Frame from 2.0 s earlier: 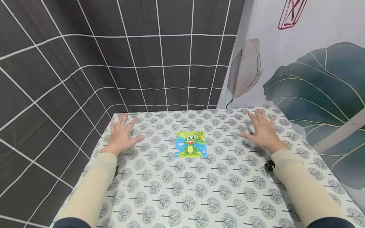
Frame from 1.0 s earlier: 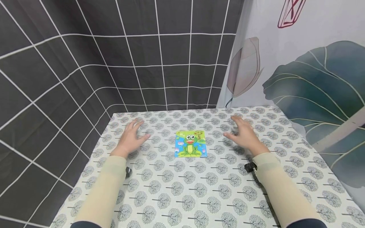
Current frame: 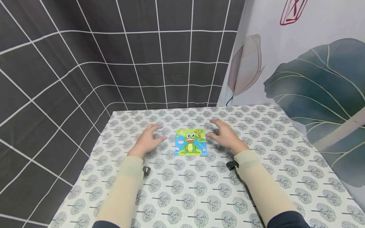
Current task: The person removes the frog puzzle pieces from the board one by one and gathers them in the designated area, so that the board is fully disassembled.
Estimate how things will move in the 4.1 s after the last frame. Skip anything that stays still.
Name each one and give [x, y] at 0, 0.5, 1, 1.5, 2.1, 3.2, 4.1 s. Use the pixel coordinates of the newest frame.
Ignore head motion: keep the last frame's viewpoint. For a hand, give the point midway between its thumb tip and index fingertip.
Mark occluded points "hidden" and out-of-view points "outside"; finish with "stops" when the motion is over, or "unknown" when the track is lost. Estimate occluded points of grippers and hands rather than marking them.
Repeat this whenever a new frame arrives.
left hand: [166, 132] [176, 137] [181, 144] stops
right hand: [210, 127] [201, 130] [194, 133] [188, 135] stops

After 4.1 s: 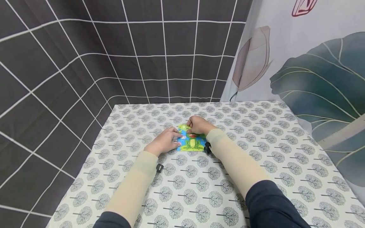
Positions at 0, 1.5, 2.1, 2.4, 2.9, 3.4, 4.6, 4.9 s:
green and blue corner puzzle piece: [184, 129] [192, 125] [206, 126] [210, 129] [214, 130] [214, 130] hidden hidden
right hand: [189, 130] [196, 124] [212, 125] [217, 127] [219, 128] [220, 128] [206, 128] [201, 130]

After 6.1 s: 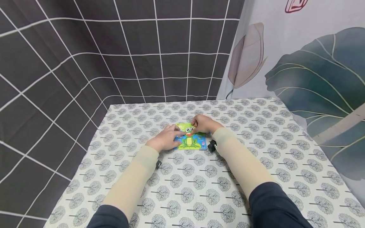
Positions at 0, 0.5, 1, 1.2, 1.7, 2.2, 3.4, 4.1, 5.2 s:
frog eyes puzzle piece: [189, 129] [189, 128] [188, 128] [188, 128] [189, 128] [189, 128] [191, 128] [201, 127] [216, 127]
right hand: [194, 130] [193, 129] [194, 129] [194, 128] [195, 127] [195, 126] [197, 126] [207, 125] [222, 125]

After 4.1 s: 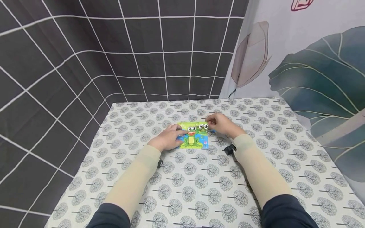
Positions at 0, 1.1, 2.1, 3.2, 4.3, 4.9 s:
frog eyes puzzle piece: [203, 126] [219, 126] [225, 127] stops
left hand: [188, 137] [190, 139] [190, 139] [190, 139] [199, 138] [199, 139]
right hand: [209, 124] [225, 125] [232, 125] [224, 124] [205, 127] [205, 128]

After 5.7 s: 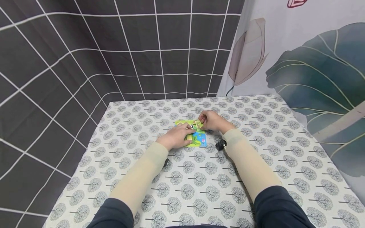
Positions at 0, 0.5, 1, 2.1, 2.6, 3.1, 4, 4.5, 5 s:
green corner puzzle piece with flowers: [198, 124] [198, 125] [200, 124] [214, 120] [224, 121] [232, 122] [236, 125] stops
right hand: [203, 126] [202, 126] [204, 125] [220, 121] [229, 121] [237, 122] [242, 125] [242, 125] [239, 121]

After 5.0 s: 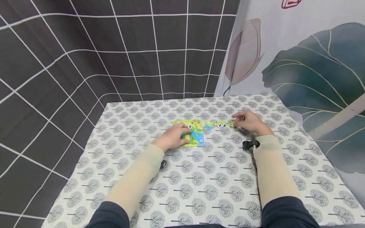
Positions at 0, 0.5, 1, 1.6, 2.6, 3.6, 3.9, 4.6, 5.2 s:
left hand: [194, 136] [182, 138] [178, 142] stops
right hand: [236, 120] [217, 124] [199, 127] [185, 133] stops

